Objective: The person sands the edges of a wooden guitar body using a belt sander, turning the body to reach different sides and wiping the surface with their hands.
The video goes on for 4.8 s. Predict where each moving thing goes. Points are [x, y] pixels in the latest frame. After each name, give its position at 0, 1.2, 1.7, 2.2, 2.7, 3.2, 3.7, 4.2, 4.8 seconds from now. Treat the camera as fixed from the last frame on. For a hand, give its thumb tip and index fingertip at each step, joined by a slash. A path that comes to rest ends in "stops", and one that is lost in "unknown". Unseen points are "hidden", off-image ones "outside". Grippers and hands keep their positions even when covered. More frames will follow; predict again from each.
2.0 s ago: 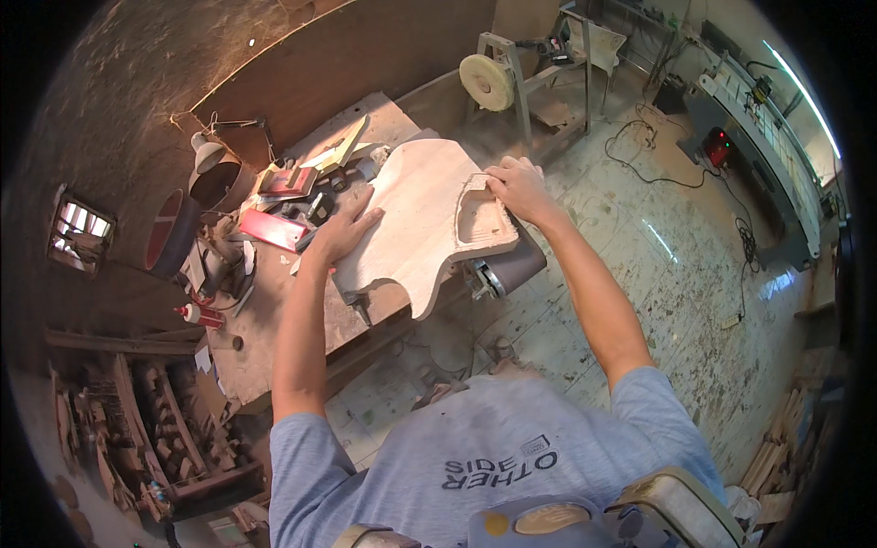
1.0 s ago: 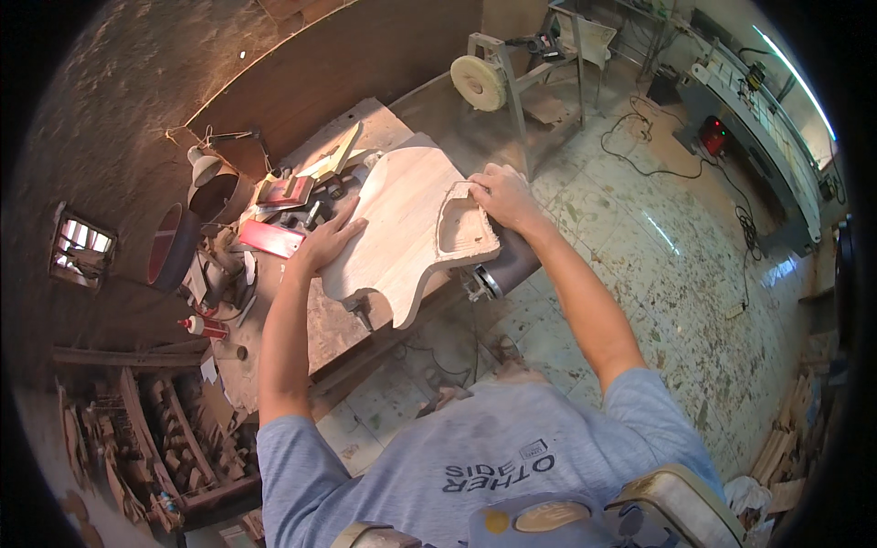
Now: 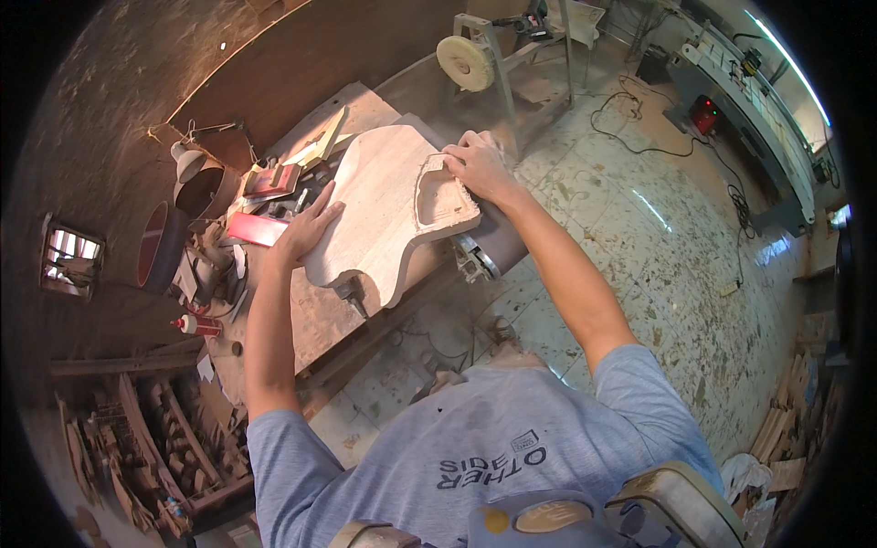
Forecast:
wooden guitar body: [385, 205] [459, 171] [518, 162] [483, 158] [403, 189] [396, 207] [422, 196] [417, 201] [438, 191]
left hand: [342, 205]/[330, 182] [417, 170]/[390, 152] [486, 148]/[462, 126] [451, 148]/[425, 128] [364, 192]/[335, 196] [352, 204]/[344, 184] [378, 190]/[370, 169] [372, 199]/[361, 177] [399, 185]/[390, 164]
right hand: [449, 161]/[446, 155] [541, 152]/[541, 149] [603, 168]/[602, 176] [571, 154]/[573, 156] [475, 149]/[475, 147] [465, 161]/[465, 159] [495, 152]/[493, 150] [487, 154]/[486, 153] [515, 153]/[512, 149]

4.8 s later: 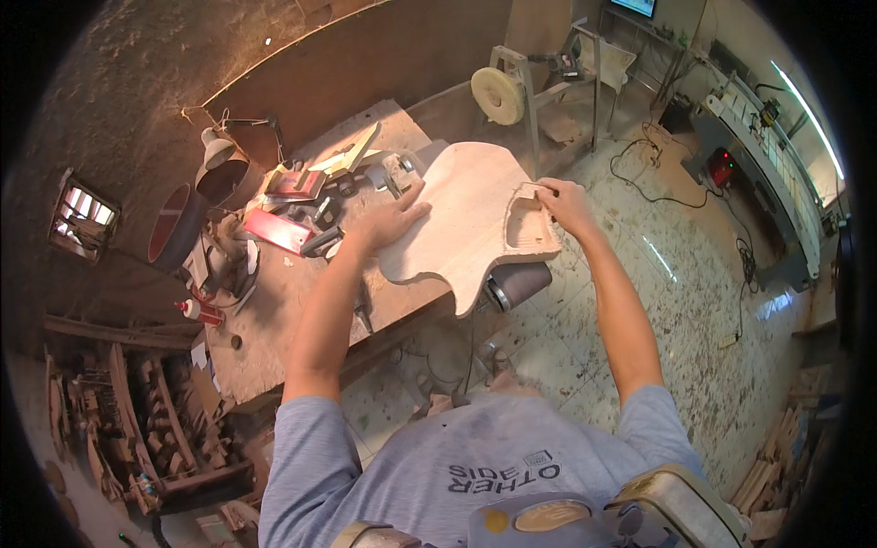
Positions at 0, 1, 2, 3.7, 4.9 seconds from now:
wooden guitar body: [463, 218] [417, 196] [438, 211] [592, 159] [571, 72]
left hand: [427, 207]/[420, 184] [417, 253]/[447, 284] [445, 271]/[470, 309] [453, 248]/[478, 194] [354, 100]/[377, 81]
right hand: [541, 191]/[539, 187] [562, 177]/[529, 172] [551, 220]/[527, 199] [602, 305]/[568, 288] [607, 210]/[605, 163]

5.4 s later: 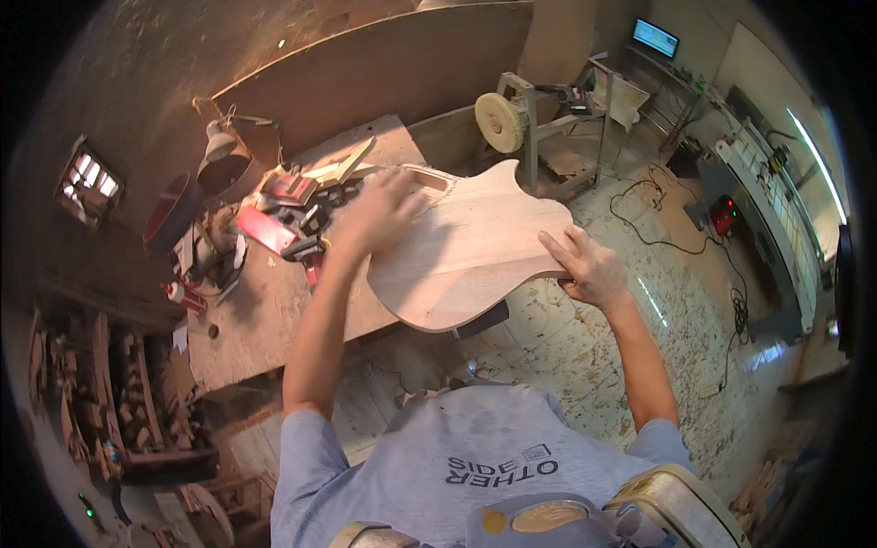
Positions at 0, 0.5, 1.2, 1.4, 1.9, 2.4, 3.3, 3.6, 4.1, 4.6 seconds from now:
wooden guitar body: [469, 242] [484, 236] [477, 237] [486, 242] [494, 244] [467, 245] [491, 234] [504, 225] [451, 248] [395, 253]
left hand: [420, 193]/[405, 168] [470, 202]/[450, 174] [467, 201]/[437, 163] [483, 205]/[460, 165] [489, 203]/[475, 174] [449, 208]/[422, 183] [482, 197]/[452, 170] [493, 194]/[456, 168] [436, 209]/[407, 188] [380, 210]/[365, 182]
right hand: [567, 277]/[542, 235] [568, 273]/[548, 233] [570, 284]/[574, 244] [576, 305]/[584, 267] [586, 297]/[594, 267] [571, 254]/[574, 229] [597, 238]/[600, 223] [603, 219]/[605, 203] [559, 259]/[556, 231] [492, 282]/[498, 258]

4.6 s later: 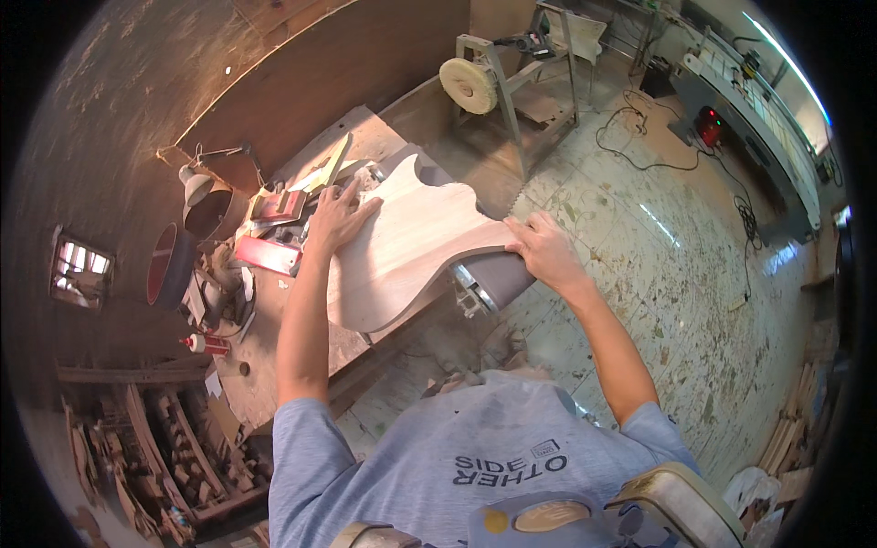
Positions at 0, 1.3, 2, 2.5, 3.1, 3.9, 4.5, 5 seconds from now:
wooden guitar body: [407, 241] [492, 201] [449, 221] [408, 264] [342, 239] [408, 203] [476, 162] [534, 118]
left hand: [380, 202]/[355, 179] [476, 161]/[437, 140] [413, 189]/[383, 172] [338, 248]/[330, 241] [265, 290]/[328, 298] [315, 230]/[348, 244] [326, 183]/[375, 199] [354, 154]/[414, 153]
right hand: [511, 246]/[511, 220] [601, 200]/[596, 170] [567, 198]/[553, 173] [533, 209]/[508, 180] [503, 183]/[524, 197] [584, 201]/[584, 204] [667, 180]/[647, 189] [690, 166]/[672, 178]

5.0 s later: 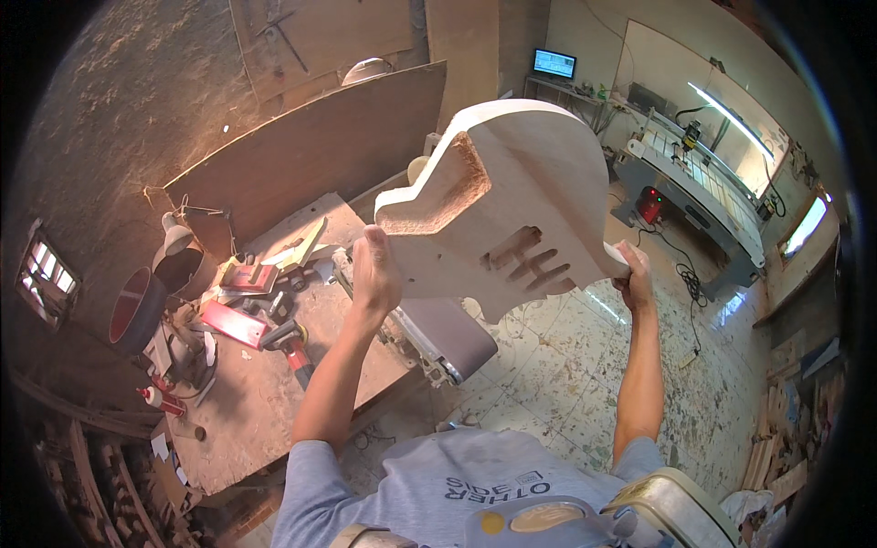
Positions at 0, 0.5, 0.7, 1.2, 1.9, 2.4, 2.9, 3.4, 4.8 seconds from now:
wooden guitar body: [500, 214] [475, 250] [463, 288] [440, 321] [447, 296] [437, 292] [463, 273] [458, 277] [379, 323]
left hand: [364, 231]/[401, 239] [333, 216]/[386, 184] [352, 251]/[376, 211] [359, 326]/[355, 274] [388, 270]/[371, 256] [379, 268]/[363, 253] [406, 249]/[386, 236] [403, 253]/[383, 239] [316, 289]/[318, 270]
right hand: [626, 241]/[612, 254] [613, 265]/[603, 254] [586, 278]/[581, 257] [533, 301]/[532, 283] [542, 272]/[536, 252] [534, 263]/[525, 244] [549, 245]/[539, 225] [548, 247]/[538, 225] [482, 317]/[485, 296]

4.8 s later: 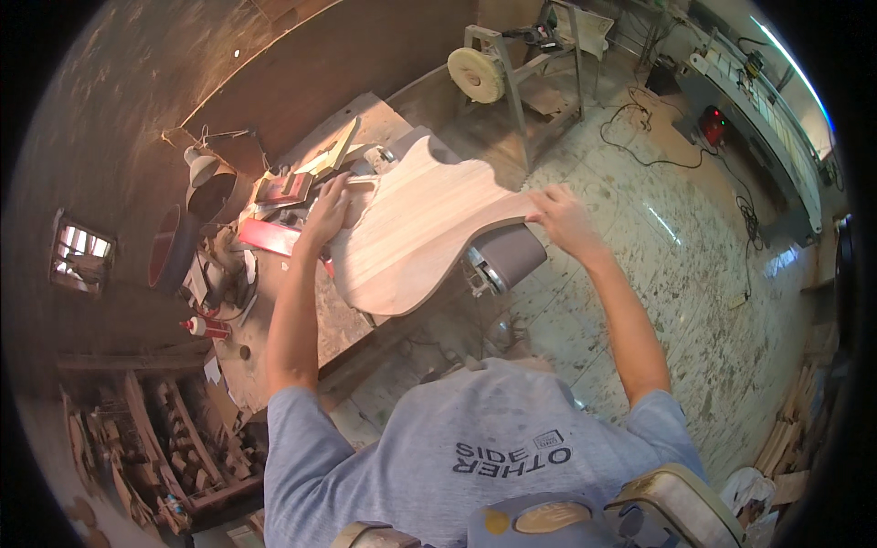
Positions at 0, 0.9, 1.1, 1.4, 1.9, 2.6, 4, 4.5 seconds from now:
wooden guitar body: [415, 223] [508, 170] [477, 184] [431, 217] [359, 131] [459, 171] [429, 210] [425, 225]
left hand: [347, 192]/[348, 173] [441, 145]/[421, 137] [408, 163]/[391, 153] [360, 191]/[351, 185] [238, 227]/[295, 229] [346, 228]/[376, 212] [433, 283]/[444, 297] [453, 290]/[459, 307]
right hand: [529, 218]/[531, 195] [599, 150]/[594, 125] [580, 161]/[572, 133] [555, 182]/[543, 146] [574, 140]/[574, 127] [640, 178]/[641, 196] [470, 122]/[469, 118] [439, 184]/[434, 144]

